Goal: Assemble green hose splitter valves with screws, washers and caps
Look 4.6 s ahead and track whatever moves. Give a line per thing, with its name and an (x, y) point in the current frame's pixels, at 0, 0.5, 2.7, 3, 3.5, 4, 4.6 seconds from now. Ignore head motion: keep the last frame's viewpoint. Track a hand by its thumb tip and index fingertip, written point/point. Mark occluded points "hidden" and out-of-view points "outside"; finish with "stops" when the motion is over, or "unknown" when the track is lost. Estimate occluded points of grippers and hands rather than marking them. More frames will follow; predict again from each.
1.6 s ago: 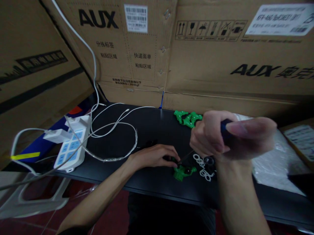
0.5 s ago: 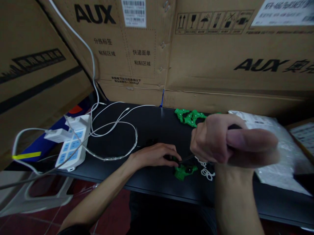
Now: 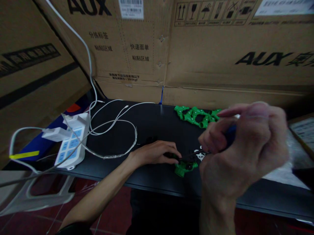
blue-handled screwdriver: (229, 135) (219, 121) hidden (272, 170) stops
green Y-shaped hose splitter: (184, 168) (183, 168) (180, 162) stops
left hand: (177, 165)/(183, 161) (178, 165)/(183, 162) (138, 138)/(135, 128) (155, 140)/(154, 132) (156, 143)/(157, 135) (167, 151)/(167, 148) (171, 149)/(167, 145)
right hand: (250, 106)/(225, 120) (212, 101)/(217, 127) unknown

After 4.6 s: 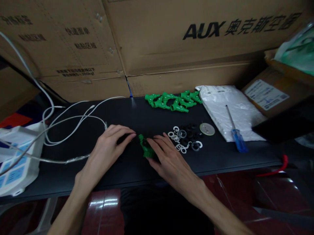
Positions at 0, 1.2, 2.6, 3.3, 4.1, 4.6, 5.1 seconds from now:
green Y-shaped hose splitter: (147, 148) (174, 114) (161, 119) (164, 121) (163, 120) (163, 116) (162, 115)
left hand: (136, 136)/(136, 135) (163, 108)/(164, 108) (159, 108)/(161, 113) (162, 108)/(162, 113) (161, 108)/(159, 112) (161, 108)/(168, 111) (161, 108)/(166, 109)
right hand: (151, 157)/(146, 140) (171, 113)/(166, 110) (157, 108)/(159, 119) (158, 109)/(161, 120) (160, 107)/(163, 118) (161, 106)/(161, 116) (163, 105)/(163, 115)

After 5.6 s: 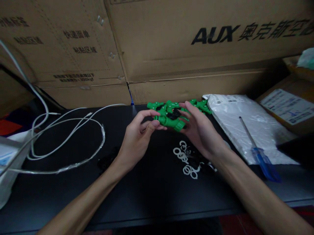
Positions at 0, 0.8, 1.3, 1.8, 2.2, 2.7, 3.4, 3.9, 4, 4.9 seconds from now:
green Y-shaped hose splitter: (171, 120) (173, 119) (162, 139) (163, 141) (165, 142) (167, 142) (167, 143) (175, 127) (175, 127) (169, 132)
left hand: (163, 119)/(159, 116) (162, 132)/(160, 130) (159, 118)/(158, 119) (163, 121)/(161, 120) (166, 120)/(171, 127) (167, 122)/(172, 130) (167, 126)/(165, 134) (124, 129)/(131, 130) (123, 140)/(130, 136) (94, 155)/(107, 141)
right hand: (182, 104)/(179, 105) (174, 110)/(170, 105) (159, 126)/(155, 123) (160, 123)/(152, 129) (161, 121)/(156, 135) (165, 118)/(160, 138) (163, 121)/(163, 138) (182, 105)/(169, 114) (182, 105)/(169, 114) (172, 117)/(164, 120)

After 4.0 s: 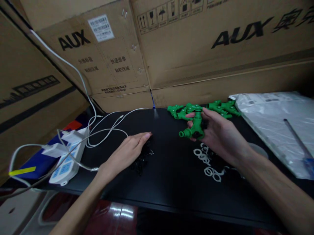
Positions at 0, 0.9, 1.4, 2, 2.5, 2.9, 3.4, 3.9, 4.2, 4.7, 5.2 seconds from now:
green Y-shaped hose splitter: (194, 127) (189, 132) (190, 134) (172, 132) (179, 139) (177, 137) (175, 135) (174, 134) (173, 134) stops
white ring washer: hidden hidden hidden hidden hidden hidden hidden (193, 136) (181, 130) (182, 133) (182, 133)
left hand: (149, 137)/(153, 134) (128, 146)/(135, 137) (186, 143)/(199, 136) (178, 137)/(179, 126) (182, 145)/(184, 135) (181, 144)/(181, 134) (179, 139)/(178, 130) (179, 140)/(178, 131) (180, 141)/(179, 131) (182, 142)/(180, 126) (183, 139)/(182, 128)
right hand: (201, 107)/(188, 115) (192, 118)/(184, 121) (192, 114)/(185, 124) (206, 139)/(203, 138) (210, 157)/(205, 149) (214, 155)/(207, 146) (198, 155)/(194, 154) (195, 137)/(191, 138) (186, 132)/(183, 132) (188, 138)/(182, 136) (187, 139)/(180, 137)

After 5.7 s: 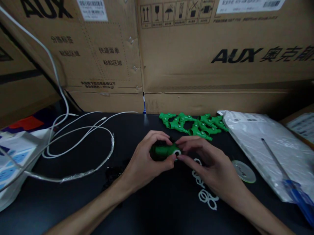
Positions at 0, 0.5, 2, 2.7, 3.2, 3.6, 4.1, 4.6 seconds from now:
green Y-shaped hose splitter: (165, 151) (172, 147) (170, 148) (160, 141) (167, 144) (164, 146) stops
white ring washer: (177, 153) hidden (177, 155) (159, 133) (173, 141) hidden hidden hidden
black threaded cap: hidden hidden hidden hidden (193, 141) (176, 145) stops
left hand: (174, 156)/(171, 147) (172, 162)/(172, 136) (176, 157)/(171, 132) (171, 142)/(167, 125) (176, 153)/(176, 137) (173, 153)/(175, 137) (173, 151)/(175, 137) (175, 150)/(175, 138)
right hand: (180, 156)/(182, 153) (180, 158)/(182, 139) (178, 159)/(181, 157) (213, 172)/(207, 160) (198, 150)/(190, 139) (183, 153)/(175, 142) (183, 154)/(175, 143) (186, 152)/(175, 145)

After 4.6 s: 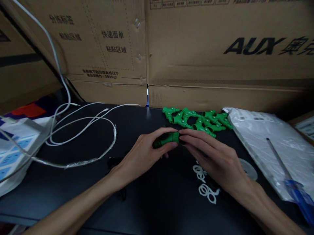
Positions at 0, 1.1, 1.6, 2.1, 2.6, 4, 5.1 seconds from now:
green Y-shaped hose splitter: (167, 138) (169, 136) (171, 137) (171, 139) (172, 136) (122, 105) (138, 115)
black threaded cap: (181, 138) (183, 144) (185, 145) (185, 145) (186, 145) (137, 103) (152, 111)
left hand: (179, 144)/(179, 132) (180, 140)/(179, 135) (182, 143)/(180, 142) (184, 146)/(180, 141) (181, 143)/(178, 141) (133, 99)/(134, 105) (147, 109)/(145, 114)
right hand: (190, 147)/(179, 139) (185, 151)/(183, 138) (183, 151)/(182, 144) (185, 155)/(183, 144) (182, 150)/(181, 147) (105, 193)/(106, 167) (137, 159)/(135, 163)

